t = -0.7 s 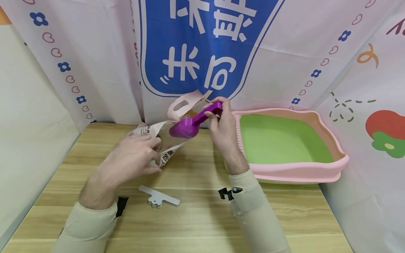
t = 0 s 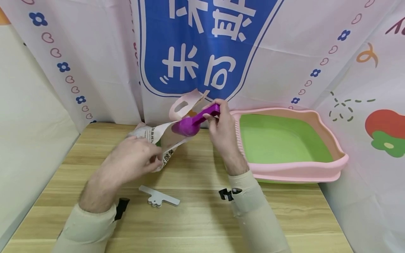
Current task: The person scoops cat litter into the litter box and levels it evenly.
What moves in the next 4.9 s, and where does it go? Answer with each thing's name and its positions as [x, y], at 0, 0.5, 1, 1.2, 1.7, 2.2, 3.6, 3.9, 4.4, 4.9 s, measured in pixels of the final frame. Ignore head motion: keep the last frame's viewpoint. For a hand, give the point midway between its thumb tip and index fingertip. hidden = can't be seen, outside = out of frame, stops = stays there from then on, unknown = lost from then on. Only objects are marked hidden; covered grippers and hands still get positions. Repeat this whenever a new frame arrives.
purple plastic scoop: [194, 122] [182, 130] [181, 134] [186, 135] [194, 140] [184, 149] [177, 153] [176, 152] [173, 149] [165, 156]
white and pink cat litter bag: [157, 143] [153, 148] [147, 147] [146, 147] [148, 147] [152, 147] [152, 149] stops
left hand: [155, 163] [147, 134] [137, 132] [133, 132] [134, 130] [145, 126] [147, 130] stops
right hand: [202, 108] [186, 119] [182, 122] [188, 120] [195, 122] [183, 133] [176, 156] [175, 155] [172, 153] [164, 158]

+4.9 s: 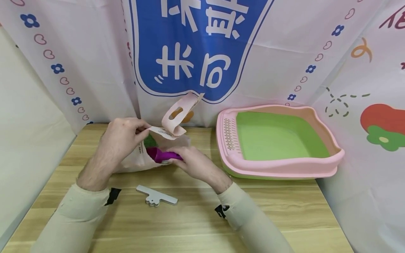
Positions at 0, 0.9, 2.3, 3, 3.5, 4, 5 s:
purple plastic scoop: [161, 155] [156, 154] [155, 148] [163, 143] [166, 138] [167, 138] [174, 142]
white and pink cat litter bag: [146, 150] [146, 149] [141, 148] [139, 147] stops
left hand: [143, 130] [146, 129] [137, 124] [132, 120] [130, 119] stops
right hand: [161, 157] [154, 157] [157, 150] [170, 145] [176, 139] [176, 139] [188, 143]

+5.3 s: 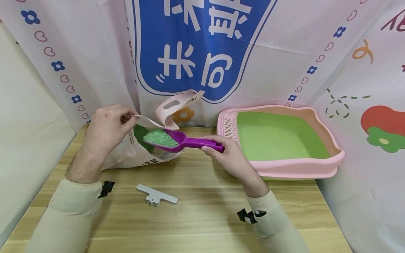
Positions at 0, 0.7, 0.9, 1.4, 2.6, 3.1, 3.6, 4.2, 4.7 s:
purple plastic scoop: [182, 142] [194, 142] [198, 142] [213, 132] [253, 118] [266, 119] [272, 121] [274, 126] [274, 129]
right hand: [196, 144] [211, 146] [217, 146] [231, 138] [267, 126] [278, 127] [282, 128] [283, 130] [282, 132]

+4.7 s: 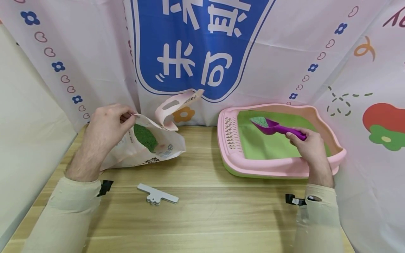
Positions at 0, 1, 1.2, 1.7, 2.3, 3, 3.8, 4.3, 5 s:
purple plastic scoop: [275, 128] [277, 130] [278, 130] [282, 131] [287, 132] [292, 132] [295, 132] [295, 133] [286, 134]
right hand: [283, 131] [284, 132] [284, 132] [287, 133] [289, 134] [293, 134] [298, 135] [299, 134] [291, 136]

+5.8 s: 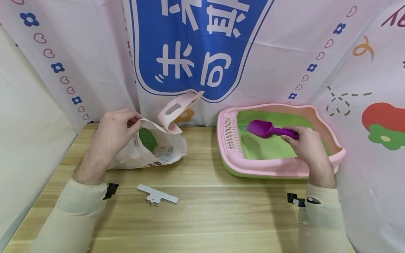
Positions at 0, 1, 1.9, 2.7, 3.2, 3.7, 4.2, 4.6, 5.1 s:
purple plastic scoop: [270, 130] [260, 124] [237, 131] [217, 139] [212, 143] [197, 144] [186, 145] [180, 146] [176, 147]
left hand: [136, 121] [143, 123] [144, 125] stops
right hand: [276, 132] [268, 128] [248, 135] [228, 142] [223, 146] [206, 147] [193, 148] [186, 148] [181, 149]

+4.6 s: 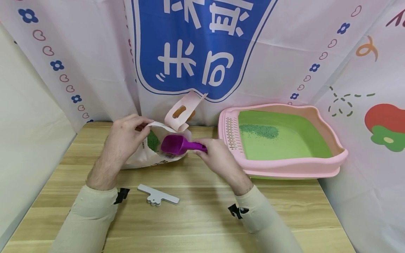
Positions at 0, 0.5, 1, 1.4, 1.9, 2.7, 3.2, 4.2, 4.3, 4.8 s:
purple plastic scoop: [181, 145] [177, 147] [169, 146] [165, 146] [163, 145] [162, 144] [163, 139] [172, 137] [174, 137] [180, 139]
left hand: [146, 124] [147, 125] [146, 125] [147, 126] [147, 126] [147, 125] [144, 124] [139, 121] stops
right hand: [187, 148] [182, 149] [173, 149] [166, 148] [162, 148] [163, 145] [167, 141] [182, 138] [183, 138] [192, 141]

